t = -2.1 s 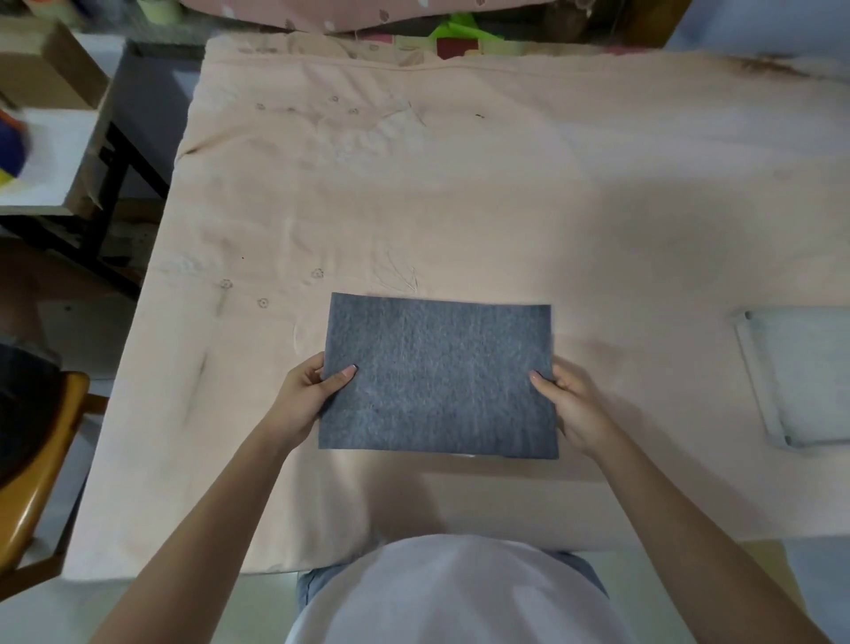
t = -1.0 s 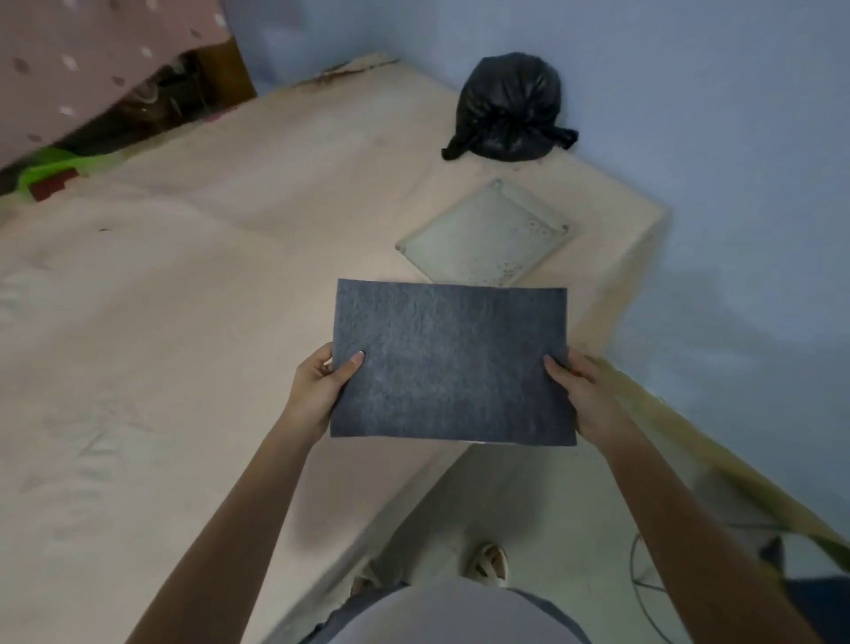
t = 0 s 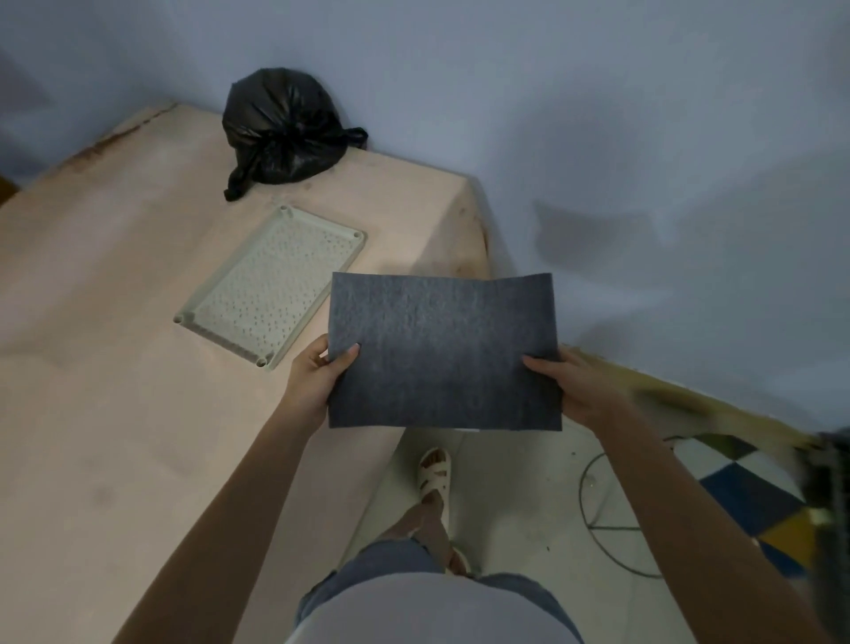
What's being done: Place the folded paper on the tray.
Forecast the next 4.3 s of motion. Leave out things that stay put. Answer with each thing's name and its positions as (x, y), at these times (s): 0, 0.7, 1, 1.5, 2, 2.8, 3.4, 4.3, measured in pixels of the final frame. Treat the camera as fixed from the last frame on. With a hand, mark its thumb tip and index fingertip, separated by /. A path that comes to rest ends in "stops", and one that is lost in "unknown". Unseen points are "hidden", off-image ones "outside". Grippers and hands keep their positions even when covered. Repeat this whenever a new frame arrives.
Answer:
folded dark grey paper: (444, 352) (424, 246) (385, 230) (318, 212) (289, 248) (287, 258) (285, 270) (283, 278)
left hand: (358, 344)/(357, 334) (352, 255)/(351, 246) (319, 248)/(315, 241) (266, 247)/(259, 246) (244, 291)/(238, 293) (239, 310)/(238, 314) (248, 311)/(213, 323) (270, 298)/(226, 303)
right hand: (517, 356)/(513, 344) (486, 237)/(482, 225) (440, 209)/(436, 212) (357, 180)/(349, 182) (316, 209)/(309, 214) (310, 220)/(304, 217) (308, 231)/(303, 229) (307, 237)/(303, 234)

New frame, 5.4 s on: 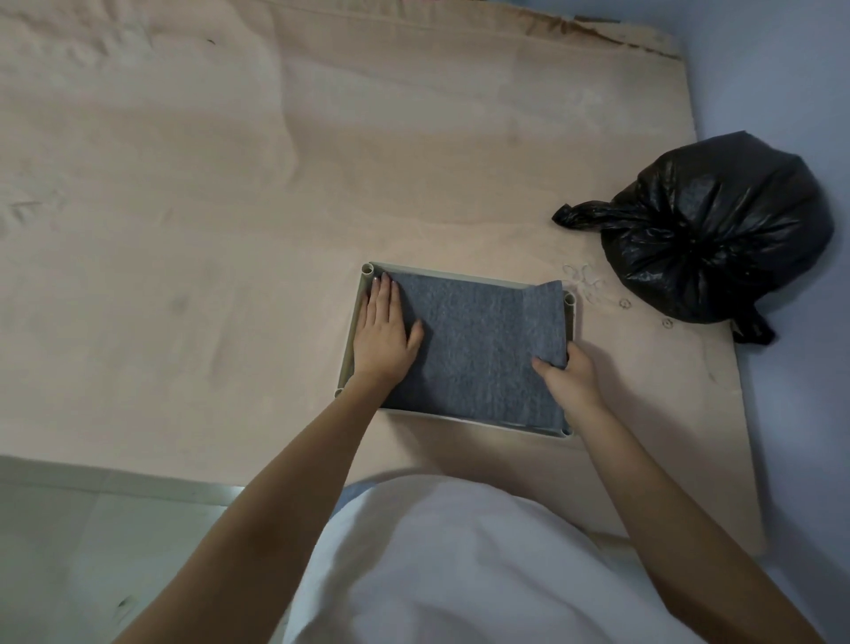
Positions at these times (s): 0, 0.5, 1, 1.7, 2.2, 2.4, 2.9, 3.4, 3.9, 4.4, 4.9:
folded dark grey paper: (467, 349) (464, 350) (465, 346) (471, 343) (465, 342) (466, 341) (463, 343) (465, 349) (470, 361) (481, 366) (481, 366)
left hand: (419, 318)/(392, 279) (402, 395)/(400, 314) (401, 398)/(397, 318) (438, 359)/(422, 308) (439, 337)/(425, 295) (439, 338)/(425, 297) (428, 329)/(419, 295) (407, 400)/(408, 319) (389, 389)/(381, 321) (371, 362)/(345, 328) (380, 372)/(361, 340)
right hand: (533, 355)/(540, 344) (534, 352)/(543, 343) (496, 330)/(517, 295) (518, 330)/(538, 302) (510, 329)/(542, 300) (507, 333)/(537, 302) (514, 343)/(541, 315) (491, 415)/(519, 335) (531, 409)/(550, 343) (547, 386)/(574, 353) (566, 396)/(591, 362)

